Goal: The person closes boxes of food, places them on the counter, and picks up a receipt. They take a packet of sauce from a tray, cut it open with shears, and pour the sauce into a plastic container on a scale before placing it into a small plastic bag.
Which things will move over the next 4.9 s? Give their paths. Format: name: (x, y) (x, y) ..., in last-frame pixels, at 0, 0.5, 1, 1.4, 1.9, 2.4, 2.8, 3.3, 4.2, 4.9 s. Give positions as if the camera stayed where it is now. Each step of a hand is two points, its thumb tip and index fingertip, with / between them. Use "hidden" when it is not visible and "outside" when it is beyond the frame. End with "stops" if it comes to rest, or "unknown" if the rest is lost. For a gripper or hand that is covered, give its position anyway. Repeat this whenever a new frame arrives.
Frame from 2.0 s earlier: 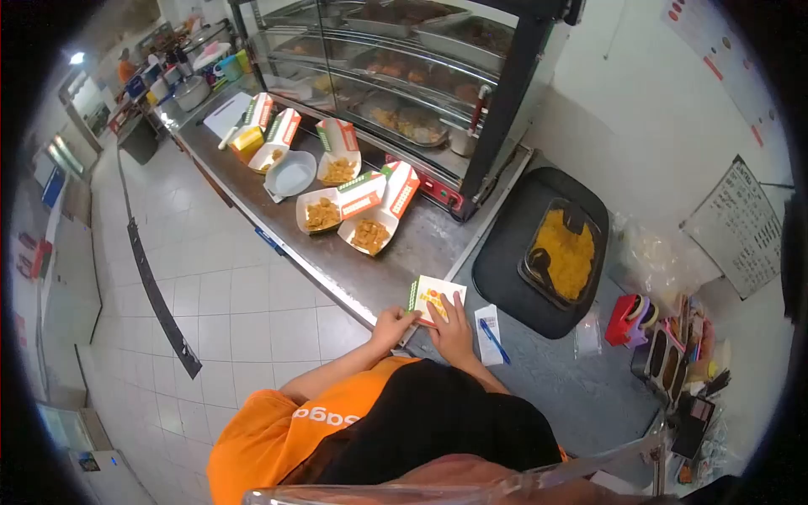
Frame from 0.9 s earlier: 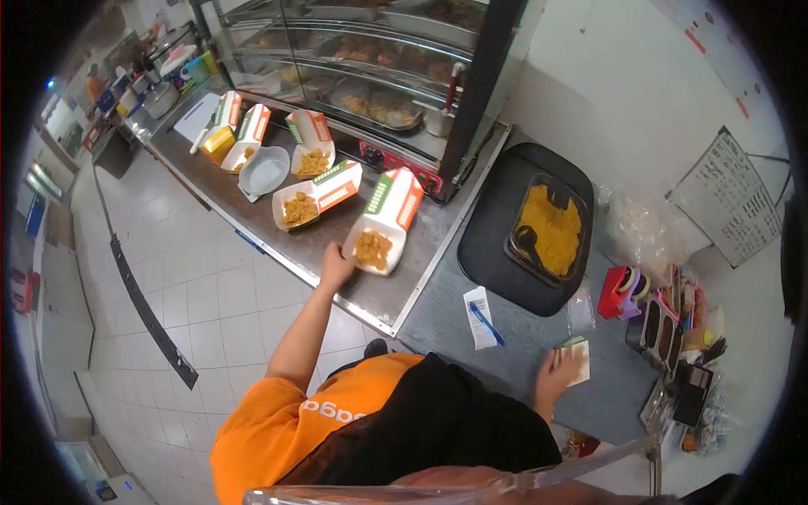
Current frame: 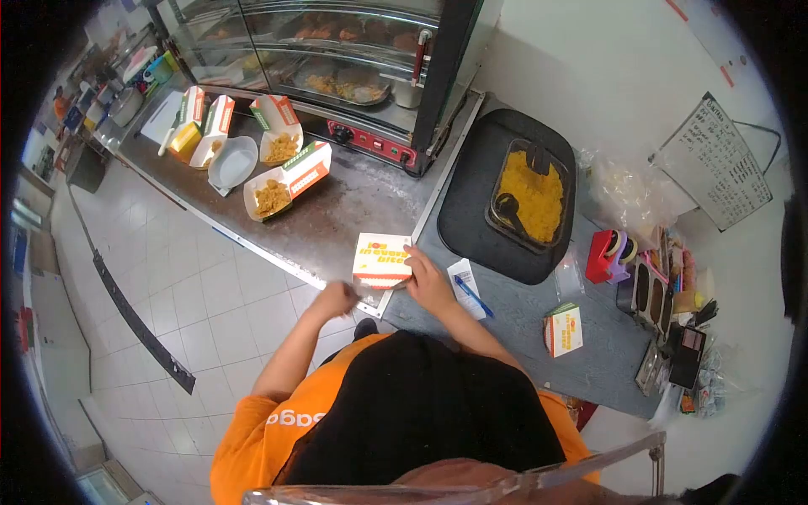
white printed takeaway box: (383, 260) (385, 262) (409, 269) (421, 234) (431, 232) stops
white printed takeaway box: (287, 184) (287, 184) (287, 184) (295, 190) (325, 207) (325, 236) (323, 239) (319, 250) (340, 250) (385, 207)
white printed takeaway box: (278, 133) (278, 133) (278, 133) (278, 133) (278, 133) (278, 133) (278, 133) (278, 133) (278, 133) (299, 170)
left hand: (355, 303)/(354, 296) (361, 275)/(360, 279) (361, 277)/(340, 258) (276, 223)/(256, 208) (309, 188)/(282, 173) (302, 220)/(289, 200) (305, 225)/(288, 204) (305, 302)/(308, 294) (314, 268)/(304, 256) (308, 224)/(305, 218)
right hand: (413, 275)/(404, 258) (400, 299)/(396, 276) (401, 302)/(402, 273) (408, 270)/(406, 242) (329, 198)/(362, 174) (335, 210)/(346, 177) (339, 217)/(342, 184) (342, 270)/(328, 251) (334, 285)/(331, 259) (374, 238)/(378, 210)

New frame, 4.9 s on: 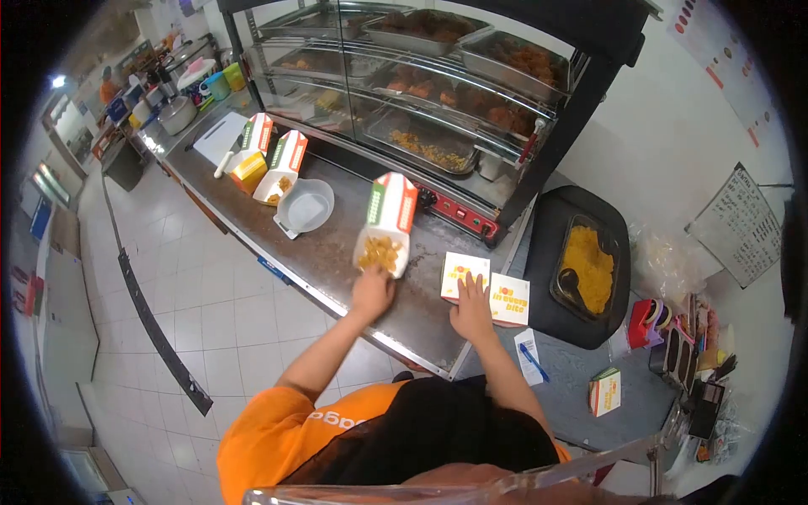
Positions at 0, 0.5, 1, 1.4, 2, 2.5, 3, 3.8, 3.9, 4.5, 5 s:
white printed takeaway box: (385, 230) (403, 284) (402, 313) (407, 315) (448, 336) (443, 340) (542, 353) (620, 355) (621, 357) (624, 360) (616, 380)
left hand: (392, 286)/(388, 279) (387, 264)/(370, 246) (392, 360)/(390, 352) (380, 321)/(378, 328) (416, 353)/(398, 310) (444, 355)/(417, 326) (541, 369)/(521, 354) (607, 360)/(602, 352) (609, 360)/(603, 353) (613, 362)/(603, 354) (600, 378)/(598, 372)
right hand: (457, 307)/(464, 280) (408, 263)/(431, 229) (426, 334)/(419, 315) (418, 348)/(412, 324) (465, 368)/(471, 346) (652, 328)/(645, 331) (641, 344)/(639, 344) (645, 346)/(657, 341) (643, 344)/(653, 342) (653, 378)/(667, 353) (630, 389)/(646, 364)

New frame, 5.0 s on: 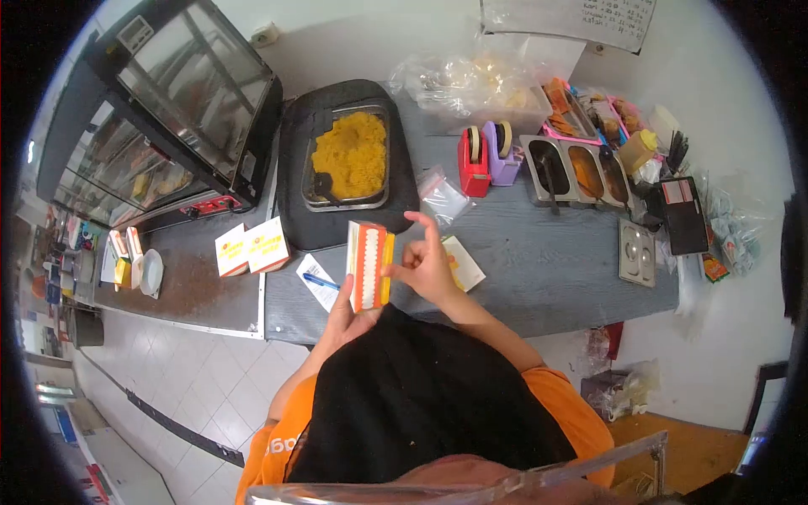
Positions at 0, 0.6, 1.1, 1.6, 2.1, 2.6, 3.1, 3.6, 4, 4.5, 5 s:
white printed takeaway box: (460, 266) (468, 253) (398, 223) (419, 246) (474, 236) (471, 254) stops
white printed takeaway box: (266, 245) (266, 245) (266, 245) (266, 245) (266, 245) (267, 243) (270, 246) (301, 223) (359, 210) (391, 251) (400, 259)
white printed takeaway box: (370, 265) (400, 268) (398, 261) stops
left hand: (343, 274)/(366, 264) (388, 263)/(359, 243) (384, 237)/(358, 228) (384, 253)/(410, 249) (352, 245)/(346, 235) (280, 255)/(246, 258) (280, 255)/(245, 263) (289, 230)/(304, 226) (346, 220)/(364, 216) (377, 261)/(394, 267) (241, 241)/(206, 257)
right hand: (382, 270)/(407, 219) (474, 282)/(508, 217) (434, 255)/(430, 261) (425, 272)/(435, 264) (492, 231)/(491, 223) (473, 163)/(472, 168) (481, 168)/(495, 155) (493, 191)/(514, 171) (387, 237)/(411, 178) (430, 212)/(462, 175) (469, 167)/(491, 147)

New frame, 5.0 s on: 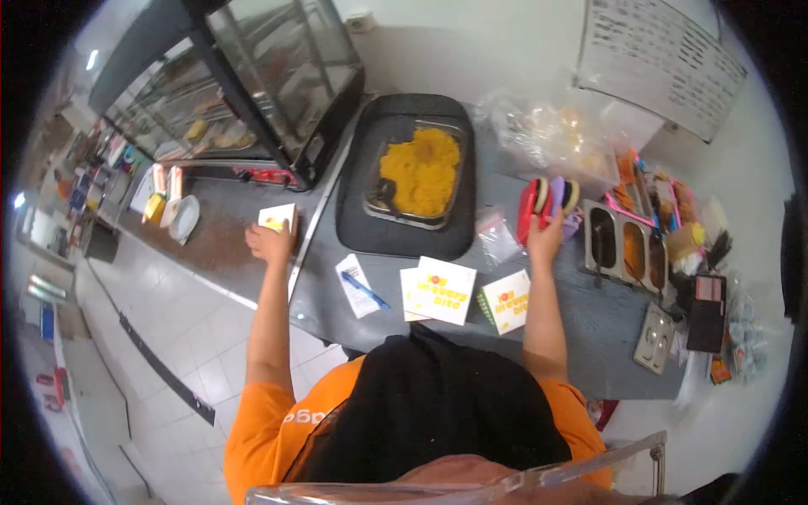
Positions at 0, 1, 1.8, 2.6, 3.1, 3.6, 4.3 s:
white printed takeaway box: (278, 223) (298, 287) (315, 313) (297, 300) (292, 303) (303, 313) (389, 292)
white paper receipt: (357, 285) (348, 274) (319, 305) (314, 288) (319, 296) (340, 314) (401, 297)
left hand: (289, 221)/(249, 224) (293, 292)/(295, 286) (324, 323)/(320, 318) (318, 319)/(298, 302) (309, 323)/(299, 300) (323, 339)/(306, 313) (378, 313)/(397, 295)
right hand: (532, 217)/(557, 204) (351, 307)/(325, 290) (326, 329)/(323, 297) (328, 320)/(342, 284) (356, 330)/(356, 307) (365, 342)/(373, 271) (429, 318)/(448, 250)

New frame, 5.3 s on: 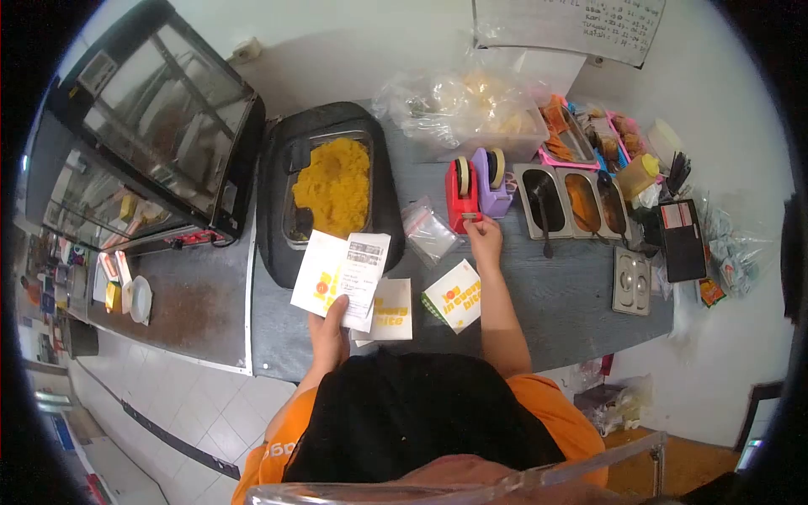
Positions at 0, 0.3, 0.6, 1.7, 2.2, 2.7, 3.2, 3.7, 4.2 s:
white printed takeaway box: (386, 309) (386, 309) (386, 309) (423, 299) (459, 293) stops
white printed takeaway box: (331, 276) (335, 279) (348, 291) (478, 301) (510, 295) stops
white paper receipt: (362, 280) (369, 280) (376, 312) (495, 292) (522, 292) stops
clear packets of orange sauce: hidden hidden hidden hidden (586, 115) (561, 104) (562, 109) (556, 107) (554, 110)
left hand: (341, 299)/(329, 284) (346, 305)/(325, 289) (365, 323)/(330, 301) (415, 310)/(404, 286) (404, 303)/(397, 289) (420, 307)/(400, 301) (427, 304)/(408, 299) stops
right hand: (468, 222)/(471, 226) (458, 233)/(456, 230) (362, 293)/(372, 238) (500, 297)/(501, 296) (606, 209)/(608, 207) (553, 123)/(560, 113) (560, 111)/(563, 107) (551, 116)/(555, 110) (549, 117)/(554, 113)

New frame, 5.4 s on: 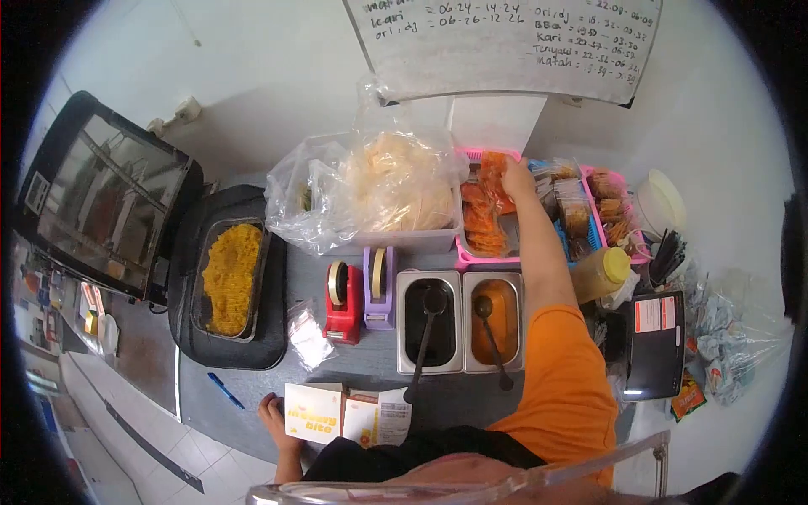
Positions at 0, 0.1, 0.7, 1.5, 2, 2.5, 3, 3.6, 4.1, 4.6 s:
clear packets of orange sauce: (496, 183) (498, 182) (543, 243) hidden outside outside (532, 213) (510, 203) (510, 203) hidden
clear packets of orange sauce: hidden hidden hidden (498, 178) (498, 178) (498, 178) (498, 178) (491, 168) (506, 151) outside
left hand: (296, 408)/(280, 402) (294, 409)/(279, 402) (223, 402)/(221, 398) outside outside outside (283, 430)/(276, 424) (313, 430)/(295, 423) (245, 436)/(241, 433) outside
right hand: (503, 173)/(508, 159) (507, 168)/(511, 159) (592, 212)/(602, 206) unknown

